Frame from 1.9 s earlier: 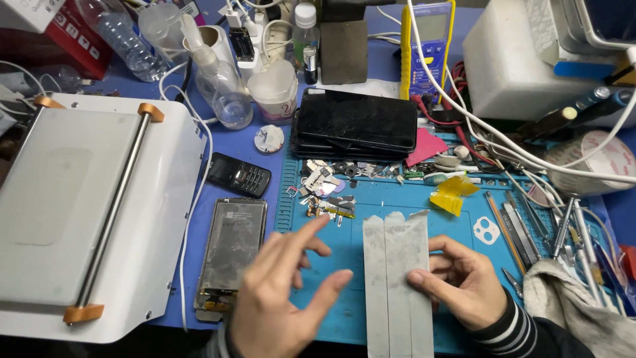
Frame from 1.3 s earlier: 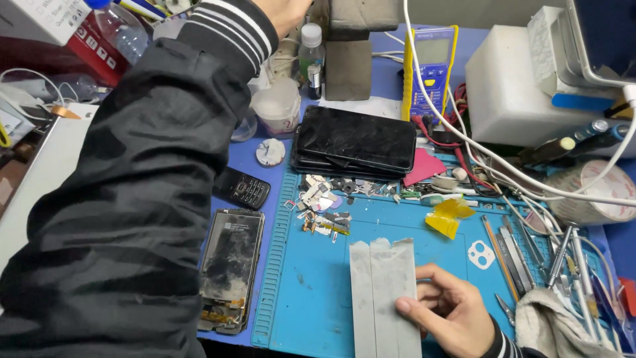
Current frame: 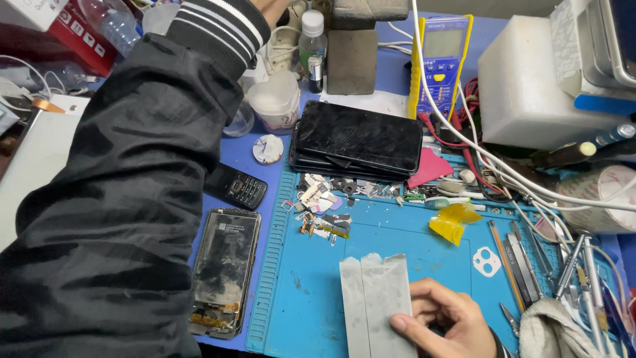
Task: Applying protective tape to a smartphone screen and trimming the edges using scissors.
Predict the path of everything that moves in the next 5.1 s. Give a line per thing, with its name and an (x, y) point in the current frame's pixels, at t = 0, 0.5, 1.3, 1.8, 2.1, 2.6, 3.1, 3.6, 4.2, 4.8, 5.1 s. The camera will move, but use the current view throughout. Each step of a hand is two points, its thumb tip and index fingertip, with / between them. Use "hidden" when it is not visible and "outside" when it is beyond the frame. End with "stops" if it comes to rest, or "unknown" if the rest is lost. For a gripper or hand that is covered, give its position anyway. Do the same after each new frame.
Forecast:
phone screen covered in white tape: (378, 313) (387, 320) outside outside outside outside outside outside outside outside outside
small metal scissors: (511, 319) (511, 319) (511, 319) (511, 319) (511, 319) (511, 319) outside outside (419, 335) (396, 311) (392, 311)
dirty grey cloth: (555, 331) (555, 331) (555, 331) (555, 331) outside (507, 260) stops
right hand: (397, 323)/(394, 302) (407, 319)/(405, 296) outside outside outside/(615, 346) outside outside outside/(517, 355) outside/(448, 339) (419, 356)/(427, 325) (415, 349)/(429, 322)

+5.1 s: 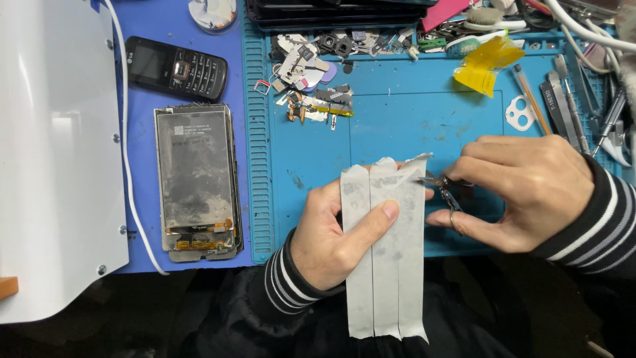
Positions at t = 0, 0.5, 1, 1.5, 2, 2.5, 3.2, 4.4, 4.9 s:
phone screen covered in white tape: (385, 251) (386, 250) (386, 253) (384, 256) (386, 259) (385, 264) (386, 261) (386, 254) (387, 263)
small metal scissors: (444, 187) (441, 189) (440, 190) (445, 194) (446, 201) (451, 201) (450, 203) (440, 194) (451, 201)
left hand: (392, 213)/(407, 177) (393, 213)/(411, 189) (394, 213)/(410, 189) (396, 220)/(411, 195) (399, 223)/(418, 207) (397, 225)/(418, 206) (397, 222)/(416, 198) (398, 217)/(413, 198) (401, 225)/(420, 201)
right hand: (440, 213)/(459, 183) (434, 210)/(454, 181) (440, 214)/(456, 188) (451, 217)/(465, 191) (451, 219)/(465, 185) (462, 225)/(475, 188) (456, 241)/(468, 198) (449, 220)/(470, 188) (459, 229)/(478, 180)

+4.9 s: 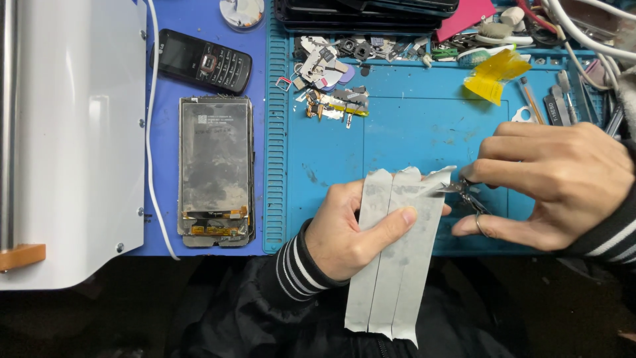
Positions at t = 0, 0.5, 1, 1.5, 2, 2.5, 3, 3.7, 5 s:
left hand: (410, 219)/(429, 197) (413, 223)/(433, 206) (417, 224)/(433, 207) (417, 226)/(432, 209) (419, 228)/(433, 211) (418, 228)/(434, 212) (418, 226)/(434, 210) (420, 230)/(434, 212) (426, 231)/(437, 218)
right hand: (462, 227)/(482, 181) (481, 224)/(488, 189) (497, 219)/(490, 184) (481, 234)/(488, 190) (483, 234)/(481, 183) (481, 230)/(489, 195) (478, 235)/(484, 197) (480, 234)/(490, 189) (479, 238)/(483, 191)

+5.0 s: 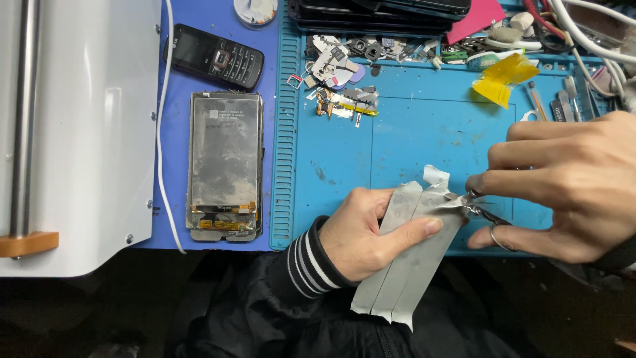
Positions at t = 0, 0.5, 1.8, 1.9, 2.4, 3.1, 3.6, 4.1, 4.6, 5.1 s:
small metal scissors: (470, 204) (477, 204) (471, 205) (472, 205) (484, 207) (460, 206) (462, 200) (474, 205) (499, 189) (474, 201)
left hand: (430, 229)/(441, 217) (428, 229)/(436, 220) (431, 234)/(434, 227) (432, 234)/(432, 230) (429, 229)/(430, 227) (433, 234)/(428, 236) (431, 232)/(434, 226) (433, 231)/(427, 235) (426, 212)/(440, 221) (424, 208)/(407, 234)
right hand: (482, 238)/(487, 192) (489, 240)/(495, 195) (482, 240)/(482, 197) (485, 241)/(484, 196) (498, 254)/(506, 211) (471, 244)/(482, 197) (481, 238)/(482, 203) (481, 238)/(482, 179) (498, 239)/(512, 191) (483, 246)/(491, 191)

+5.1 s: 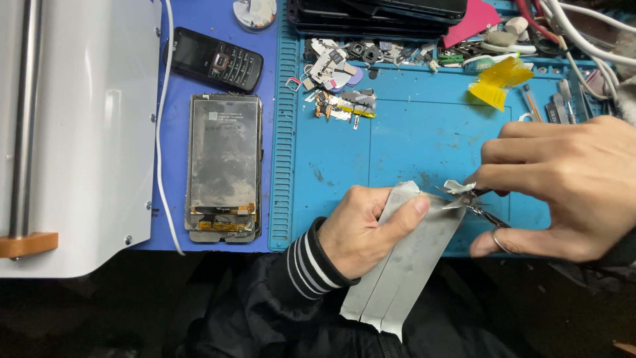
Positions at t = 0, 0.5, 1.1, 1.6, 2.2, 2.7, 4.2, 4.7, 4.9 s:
small metal scissors: (471, 203) (452, 205) (447, 204) (444, 206) (464, 205) (448, 205) (449, 206) (464, 202) (469, 209)
left hand: (422, 209)/(405, 235) (425, 219)/(408, 238) (426, 221)/(409, 240) (425, 223)/(412, 238) (429, 224)/(421, 237) (429, 228)/(420, 237) (429, 227)/(421, 239) (428, 226)/(424, 238) (430, 228)/(426, 237)
right hand: (481, 247)/(488, 193) (460, 251)/(467, 196) (460, 246)/(461, 202) (451, 257)/(462, 202) (474, 256)/(482, 201) (455, 256)/(465, 197) (462, 250)/(465, 212) (472, 253)/(478, 199) (483, 261)/(485, 205)

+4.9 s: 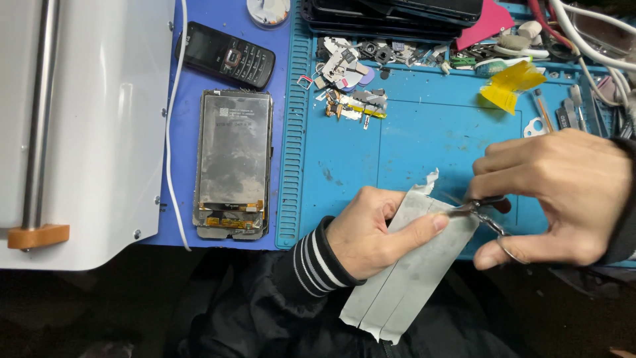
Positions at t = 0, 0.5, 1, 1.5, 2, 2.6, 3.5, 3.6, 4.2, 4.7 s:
phone screen covered in white tape: (407, 266) (408, 271) (404, 270) (424, 253) (426, 260) (422, 260) (426, 265) (426, 265) (424, 264) (453, 245)
small metal scissors: (474, 209) (453, 210) (456, 208) (488, 189) (490, 202) (512, 195) (490, 206) (497, 206) (519, 185) (557, 132)
left hand: (437, 227)/(432, 236) (441, 236)/(421, 248) (443, 233)/(411, 251) (442, 227)/(438, 235) (444, 237)/(454, 225) (441, 237)/(452, 227) (446, 243)/(432, 250) (445, 243)/(429, 250) (443, 238)/(456, 228) (438, 243)/(451, 225)
right hand: (487, 262)/(490, 206) (459, 262)/(474, 212) (472, 253)/(475, 214) (493, 240)/(500, 200) (495, 249)/(502, 190) (506, 254)/(510, 186) (505, 268)/(492, 206) (508, 267)/(496, 207) (521, 249)/(512, 186) (540, 163)/(536, 130)

